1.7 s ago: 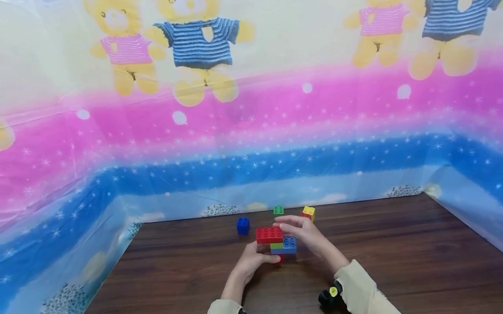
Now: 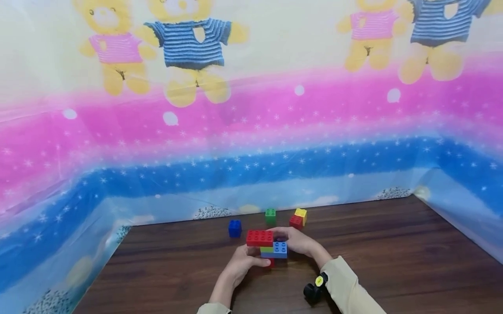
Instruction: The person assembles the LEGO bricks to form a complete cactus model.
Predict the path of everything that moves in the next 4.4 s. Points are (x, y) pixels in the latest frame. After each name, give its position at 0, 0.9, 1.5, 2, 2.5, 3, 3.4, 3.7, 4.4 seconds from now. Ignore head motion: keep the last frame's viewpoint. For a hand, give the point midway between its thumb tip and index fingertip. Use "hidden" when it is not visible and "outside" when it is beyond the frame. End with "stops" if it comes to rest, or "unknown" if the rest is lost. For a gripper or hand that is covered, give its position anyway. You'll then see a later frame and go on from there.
lime green square LEGO brick: hidden hidden hidden hidden (279, 234) (287, 229) (286, 234) (289, 239) (287, 241)
right hand: (266, 234) (261, 235) (263, 235) (263, 231) (273, 226) (280, 224) (278, 228) (281, 234) (279, 237)

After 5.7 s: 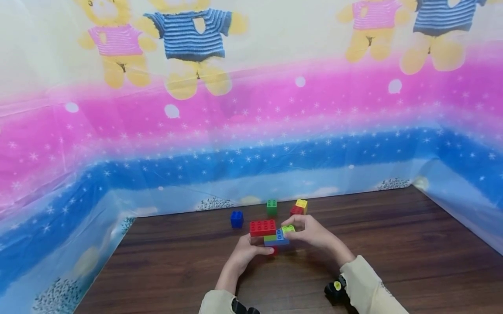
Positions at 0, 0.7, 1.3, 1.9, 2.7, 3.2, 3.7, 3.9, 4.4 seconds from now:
right hand: (278, 227) (277, 225) (277, 227) (276, 228) (277, 229) (276, 230) (272, 230) (270, 227) (266, 223)

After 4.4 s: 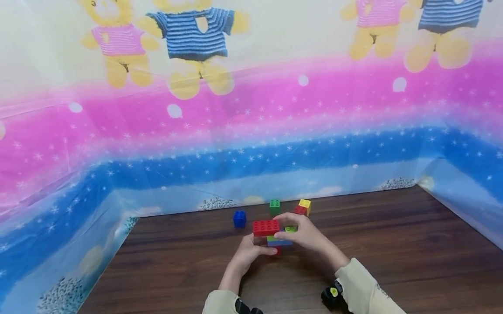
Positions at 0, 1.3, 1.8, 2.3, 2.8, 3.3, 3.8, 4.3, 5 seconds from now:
left hand: (269, 236) (252, 232) (231, 213) (237, 212) (238, 215) (233, 220) (230, 216) (236, 213) (246, 212)

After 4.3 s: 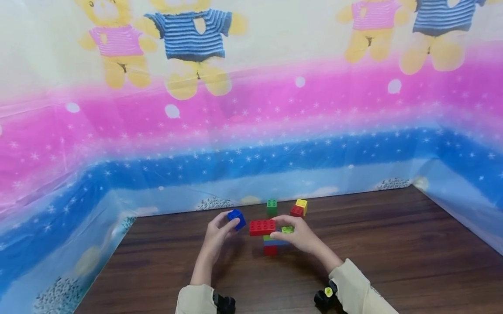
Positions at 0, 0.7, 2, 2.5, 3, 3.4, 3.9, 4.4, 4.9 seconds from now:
dark blue square LEGO brick: (237, 219) (246, 217) stops
left hand: (233, 213) (243, 212) (248, 214) stops

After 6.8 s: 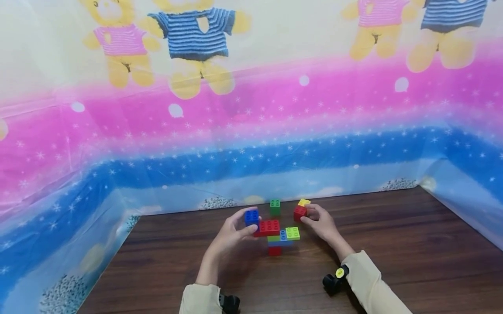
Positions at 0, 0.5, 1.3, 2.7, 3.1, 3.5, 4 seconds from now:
red square LEGO brick: (300, 213) (299, 214) (300, 216) (300, 211) (296, 219) stops
right hand: (297, 209) (296, 210) (295, 212) (289, 207) (286, 218) (287, 221) (287, 223)

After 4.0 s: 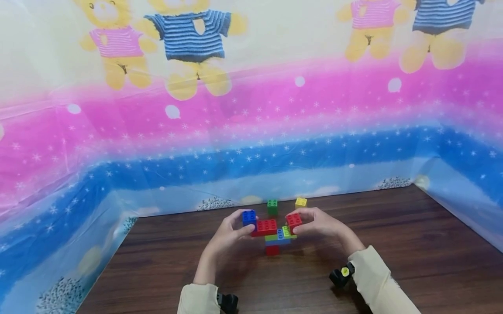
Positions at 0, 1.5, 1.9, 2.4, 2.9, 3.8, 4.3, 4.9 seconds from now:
right hand: (284, 222) (283, 223) (283, 222) (294, 199) (297, 190) (296, 202) (301, 201) (300, 196)

